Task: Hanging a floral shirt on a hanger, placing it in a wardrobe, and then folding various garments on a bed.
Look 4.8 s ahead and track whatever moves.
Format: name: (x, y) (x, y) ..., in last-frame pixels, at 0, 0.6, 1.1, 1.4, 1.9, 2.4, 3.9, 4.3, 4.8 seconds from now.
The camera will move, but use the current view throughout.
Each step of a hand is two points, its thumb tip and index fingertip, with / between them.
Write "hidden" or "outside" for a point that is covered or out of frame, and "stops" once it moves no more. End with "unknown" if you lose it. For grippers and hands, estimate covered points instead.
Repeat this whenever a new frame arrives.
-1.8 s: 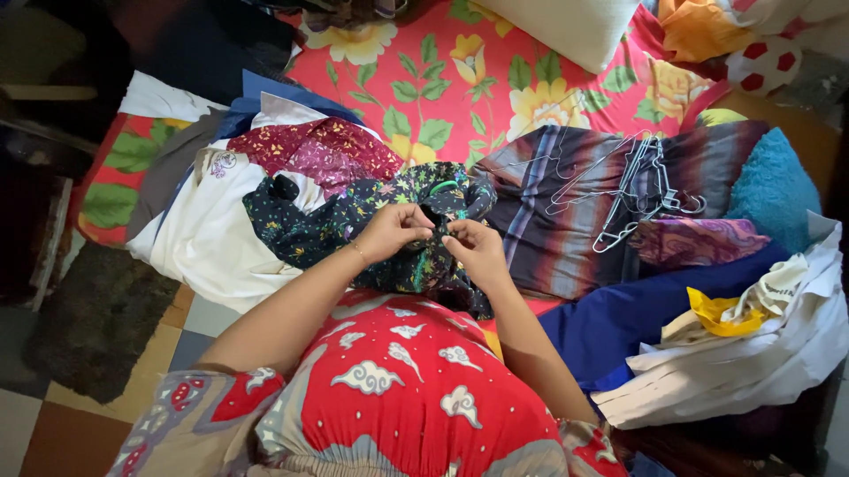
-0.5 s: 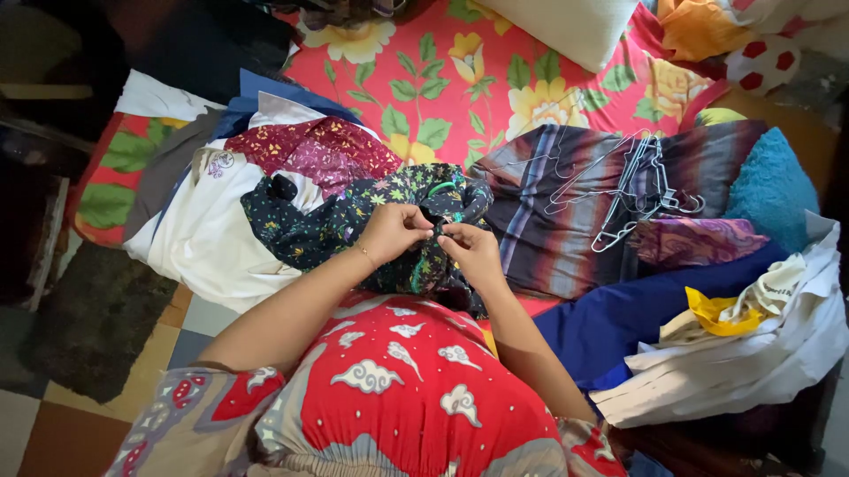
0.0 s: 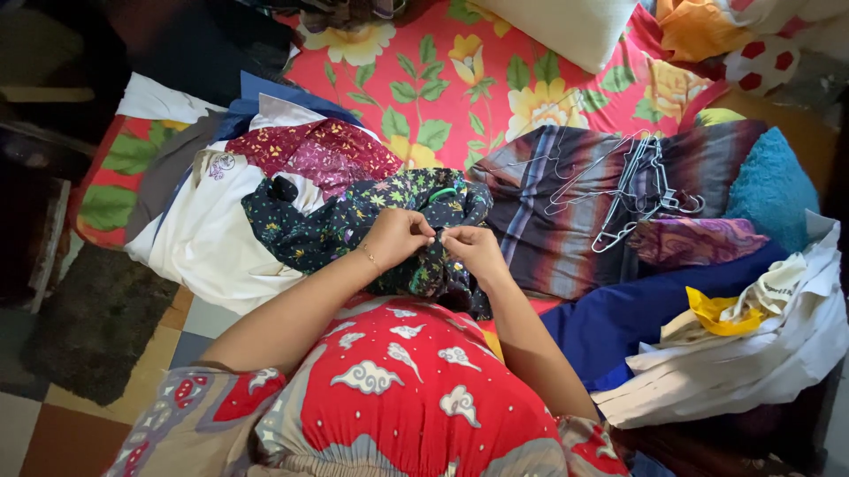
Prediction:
dark floral shirt: (378, 225) (379, 222) (381, 218) (381, 218) (381, 219) (379, 219) (381, 227) (382, 228) (404, 215)
green plastic hanger: (443, 195) (443, 195) (443, 195) (443, 195) (443, 195) (443, 195) (442, 204) (429, 199) (460, 169)
left hand: (431, 240)/(430, 235) (423, 242)/(427, 240) (426, 249)/(432, 246) (425, 252)/(437, 245) (426, 250)/(431, 250) (426, 254)/(436, 250) (424, 268)/(427, 268) (422, 271)/(429, 272) (385, 178)/(377, 151)
right hand: (444, 237)/(440, 238) (438, 244)/(435, 243) (436, 252)/(429, 248) (436, 253)/(431, 250) (438, 251)/(431, 250) (440, 250)/(433, 251) (449, 212)/(449, 192) (444, 201)/(449, 191) (475, 164)/(480, 154)

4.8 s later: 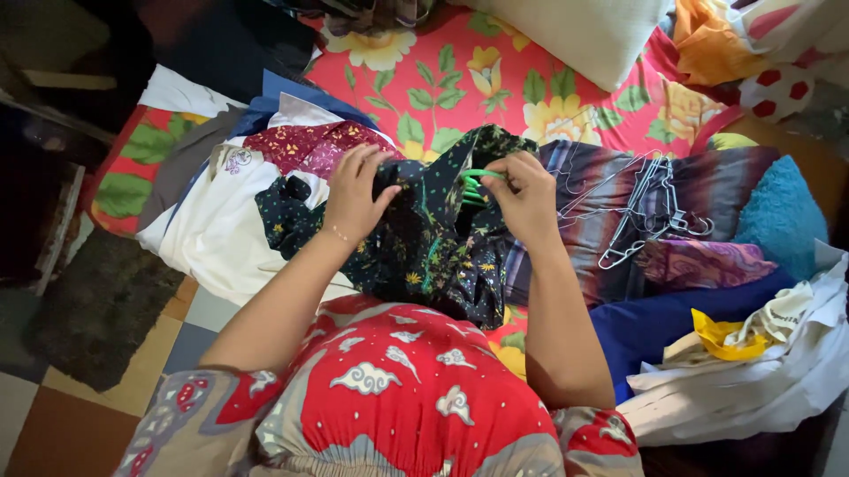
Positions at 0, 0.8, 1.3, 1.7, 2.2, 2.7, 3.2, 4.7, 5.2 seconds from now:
dark floral shirt: (411, 225) (424, 228) (433, 227) (444, 203) (443, 202) (436, 210) (435, 202) (454, 236) (463, 243)
green plastic hanger: (474, 186) (517, 195) (492, 178) (431, 128) (412, 124) (489, 144) (495, 118) (579, 201) (596, 206)
left hand: (395, 187)/(389, 161) (338, 182)/(334, 165) (384, 192)/(377, 180) (325, 150)/(308, 141) (315, 144)/(294, 136) (364, 160)/(345, 139) (377, 156)/(359, 135) (335, 166)/(323, 153) (382, 196)/(387, 152)
right hand: (485, 179)/(491, 170) (556, 179)/(561, 178) (545, 192)/(568, 161) (568, 217)/(591, 181) (632, 203)/(640, 188) (541, 191)/(539, 174) (499, 208)/(505, 194) (626, 165)/(621, 164) (659, 191)/(642, 179)

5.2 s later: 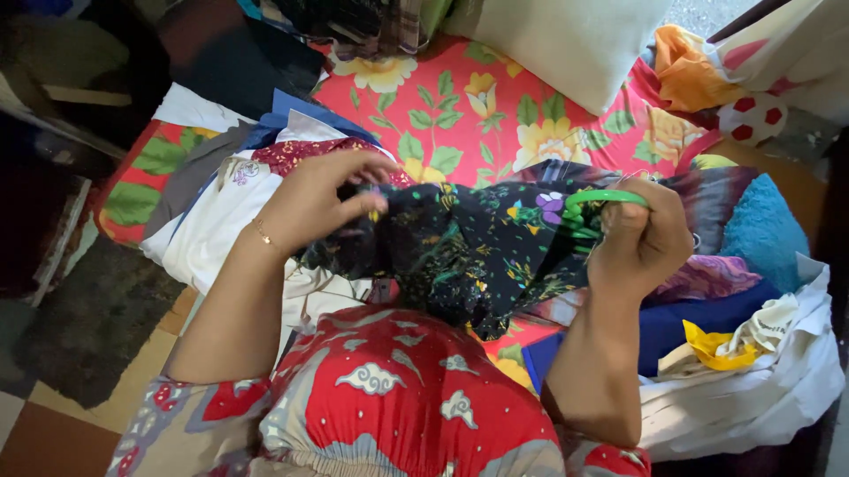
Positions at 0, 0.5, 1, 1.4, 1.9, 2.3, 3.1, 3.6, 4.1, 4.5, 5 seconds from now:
dark floral shirt: (458, 252) (445, 238) (455, 243) (444, 240) (431, 234) (422, 245) (416, 304) (500, 402) outside outside outside
green plastic hanger: (581, 215) (596, 225) (544, 220) (516, 208) (484, 168) (484, 200) (506, 292) (610, 420) outside outside outside
left hand: (381, 208)/(386, 166) (303, 177)/(331, 159) (404, 208)/(403, 185) (393, 200)/(383, 189) (359, 164)/(350, 158) (366, 185)/(359, 175) (379, 227)/(373, 211) (477, 311)/(476, 291) (570, 434)/(582, 407) (587, 445)/(597, 424) (595, 450)/(629, 436)
right hand: (637, 201)/(622, 192) (670, 214)/(650, 208) (593, 196)/(579, 195) (566, 182)/(566, 168) (546, 234)/(560, 218) (543, 265)/(555, 264) (550, 378)/(561, 382) outside outside outside outside

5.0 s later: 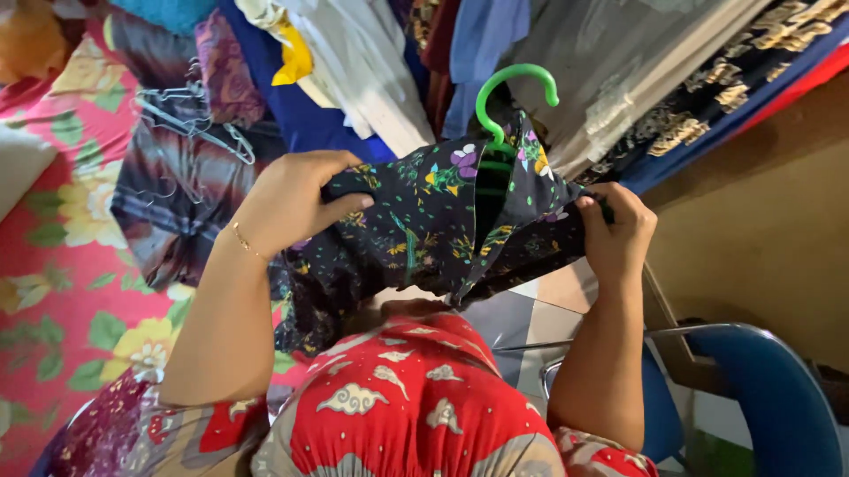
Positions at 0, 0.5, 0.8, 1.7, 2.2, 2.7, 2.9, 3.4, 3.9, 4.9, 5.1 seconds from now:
dark floral shirt: (431, 225) (484, 186) (518, 139) (531, 52) outside outside outside outside outside outside outside
green plastic hanger: (499, 146) (577, 104) (580, 42) outside outside outside outside outside hidden hidden hidden
left hand: (369, 201)/(358, 168) (433, 172)/(427, 157) (450, 151)/(459, 141) (534, 180)/(533, 112) (537, 75)/(569, 21) outside outside outside outside outside outside
right hand: (585, 196)/(594, 190) (644, 153)/(654, 142) (647, 115)/(675, 84) (534, 115)/(570, 72) (593, 61)/outside outside outside outside outside outside outside

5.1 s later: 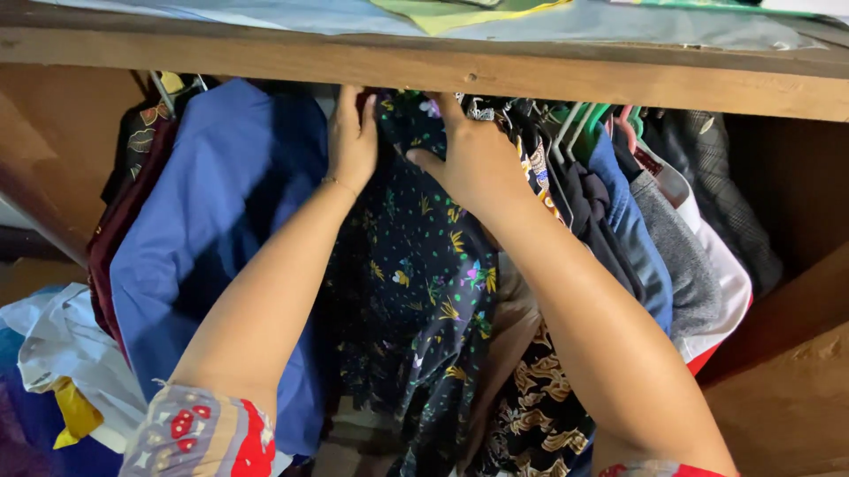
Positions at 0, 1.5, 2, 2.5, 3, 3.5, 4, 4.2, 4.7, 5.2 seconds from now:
dark floral shirt: (414, 272) (430, 229) (427, 242) (433, 262) (417, 265) (403, 276) (403, 276) (403, 276) (403, 276) hidden
left hand: (372, 104)/(363, 81) (451, 100)/(405, 59) (384, 183)/(346, 158) (392, 258)/(363, 244) (395, 313)/(383, 300) (349, 351)/(348, 341) outside unknown
right hand: (415, 158)/(443, 88) (424, 281)/(400, 238) (455, 308)/(438, 260) (446, 383)/(442, 332) (442, 424)/(438, 387) outside/(377, 459) outside outside outside unknown

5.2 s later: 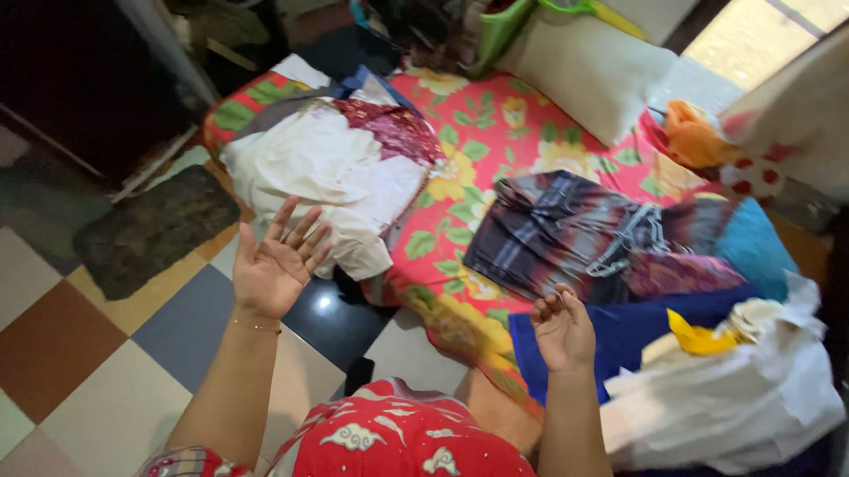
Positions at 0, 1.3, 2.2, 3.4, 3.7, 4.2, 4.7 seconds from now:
maroon and pale pink garment: (391, 139) (391, 139) (356, 153) (346, 134) (363, 118) (369, 65) (426, 64)
left hand: (240, 221)/(294, 198) (221, 70)/(256, 74) (263, 72)/(288, 79) (314, 115)/(315, 82) (313, 114)/(316, 105) outside outside
right hand: (568, 295)/(560, 287) (443, 144)/(438, 143) (394, 170)/(398, 170) (369, 150)/(361, 138) (401, 108)/(394, 87) (448, 103)/(456, 93) (523, 100)/(528, 94)

